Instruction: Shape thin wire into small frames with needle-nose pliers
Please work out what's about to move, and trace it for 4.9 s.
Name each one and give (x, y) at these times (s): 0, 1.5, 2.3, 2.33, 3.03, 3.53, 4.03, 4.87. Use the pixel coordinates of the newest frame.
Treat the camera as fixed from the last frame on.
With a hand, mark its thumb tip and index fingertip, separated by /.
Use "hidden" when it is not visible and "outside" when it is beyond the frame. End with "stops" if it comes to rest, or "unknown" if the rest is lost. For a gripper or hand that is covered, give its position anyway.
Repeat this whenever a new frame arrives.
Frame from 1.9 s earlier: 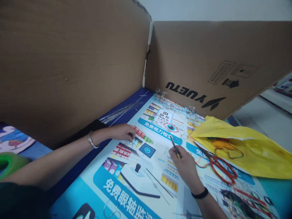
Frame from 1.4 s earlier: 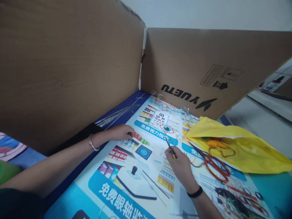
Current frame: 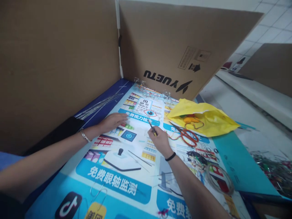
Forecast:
needle-nose pliers with yellow handles: (153, 129) (154, 128) (154, 129) (154, 129) (153, 129) (153, 129) (153, 129) (163, 123)
left hand: (126, 122)/(128, 120) (111, 143)/(115, 144) outside/(18, 215) outside/(19, 215) (40, 184)/(42, 181) (36, 184)/(39, 187) (36, 181)/(29, 189) (150, 146)/(151, 147)
right hand: (151, 131)/(150, 133) (149, 133)/(151, 133) (148, 133)/(151, 133) (148, 133)/(151, 133) (148, 133)/(151, 134) (148, 133)/(150, 133) (150, 132)/(150, 134) (157, 126)/(158, 128)

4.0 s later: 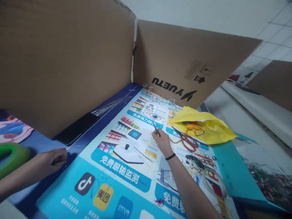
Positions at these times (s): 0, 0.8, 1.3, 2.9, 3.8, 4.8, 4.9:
needle-nose pliers with yellow handles: (156, 130) (167, 127) stops
curved silver wire piece: (106, 179) (106, 179) (106, 179) (106, 179) (109, 176) (125, 149) (138, 143)
left hand: (63, 159)/(58, 165) (153, 145)/(153, 146) (151, 140)/(155, 143) (84, 167)/(90, 168) (100, 188)/(101, 192) (115, 149)/(120, 152) (130, 143)/(134, 146)
right hand: (154, 133)/(154, 135) (161, 129)/(161, 130) stops

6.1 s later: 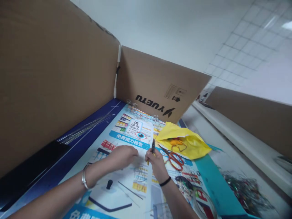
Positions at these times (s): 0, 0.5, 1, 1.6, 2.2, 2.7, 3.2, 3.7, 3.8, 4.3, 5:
needle-nose pliers with yellow handles: (152, 148) (160, 148) (163, 149) (163, 148) (163, 149) (162, 147) (159, 148) (158, 148) (159, 147) (154, 145) (149, 139)
small silver wire frame: hidden hidden (145, 136) (147, 141) (152, 138) (141, 137) (136, 150) (136, 151) (137, 151) (137, 148) (133, 146)
left hand: (134, 157)/(135, 161) (137, 130)/(136, 132) (142, 136)/(144, 136) (144, 144)/(144, 147) (150, 139)/(148, 141) (141, 135)/(138, 135) (134, 146)/(132, 145) (136, 149)/(137, 147) (136, 149)/(137, 148) (136, 145)/(135, 144) (135, 145)/(133, 145)
right hand: (148, 151)/(148, 153) (155, 148)/(154, 150) (158, 148)/(157, 151) (158, 148)/(158, 150) (158, 148)/(158, 150) (157, 148)/(157, 150) (155, 149)/(156, 150) (154, 151)/(155, 151) (154, 151)/(155, 151) (149, 149)/(149, 150) (144, 144)/(145, 145)

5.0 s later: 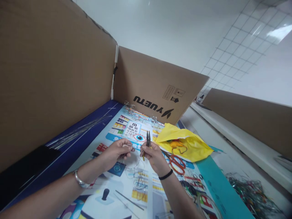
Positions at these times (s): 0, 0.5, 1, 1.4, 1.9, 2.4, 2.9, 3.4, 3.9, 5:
needle-nose pliers with yellow handles: (148, 141) (148, 142) (151, 141) (148, 143) (148, 142) (148, 142) (147, 143) (146, 145) (143, 149) (143, 149)
left hand: (133, 147)/(131, 147) (135, 151)/(131, 149) (135, 151)/(131, 150) (135, 151)/(131, 151) (135, 152)/(131, 153) (135, 155)/(133, 152) (134, 154)/(132, 151) (135, 155)/(132, 153) (134, 158)/(132, 155) (136, 158)/(132, 156)
right hand: (144, 146)/(145, 147) (143, 149)/(144, 148) (145, 145)/(146, 145) (142, 148)/(143, 148) (144, 150)/(145, 149) (144, 149)/(146, 149) (142, 150)/(143, 150) (141, 149)/(142, 151) (140, 151)/(138, 150) (139, 151)/(139, 153)

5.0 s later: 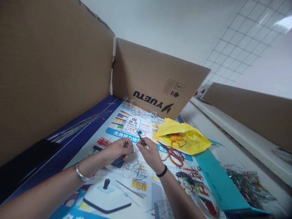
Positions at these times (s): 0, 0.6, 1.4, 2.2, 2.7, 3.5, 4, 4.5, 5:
needle-nose pliers with yellow handles: (143, 142) (142, 142) (142, 142) (143, 142) (142, 145) (146, 145) (146, 150) (145, 151) (144, 156)
right hand: (139, 144)/(138, 145) (138, 145)/(138, 146) (138, 145)/(138, 147) (139, 145)/(138, 146) (137, 146)/(137, 148) (143, 146)/(143, 148) (141, 156)/(141, 155) (142, 156)/(140, 155) (147, 158)/(146, 157)

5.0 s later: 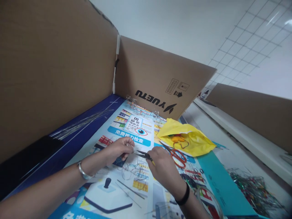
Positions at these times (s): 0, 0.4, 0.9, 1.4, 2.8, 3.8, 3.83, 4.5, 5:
right hand: (149, 158)/(148, 157) (148, 158)/(147, 159) (150, 157)/(145, 149) (150, 156)/(145, 149) (149, 156)/(145, 150) (148, 159)/(147, 158) (148, 159)/(147, 158) (150, 157)/(147, 153) (149, 157)/(145, 152)

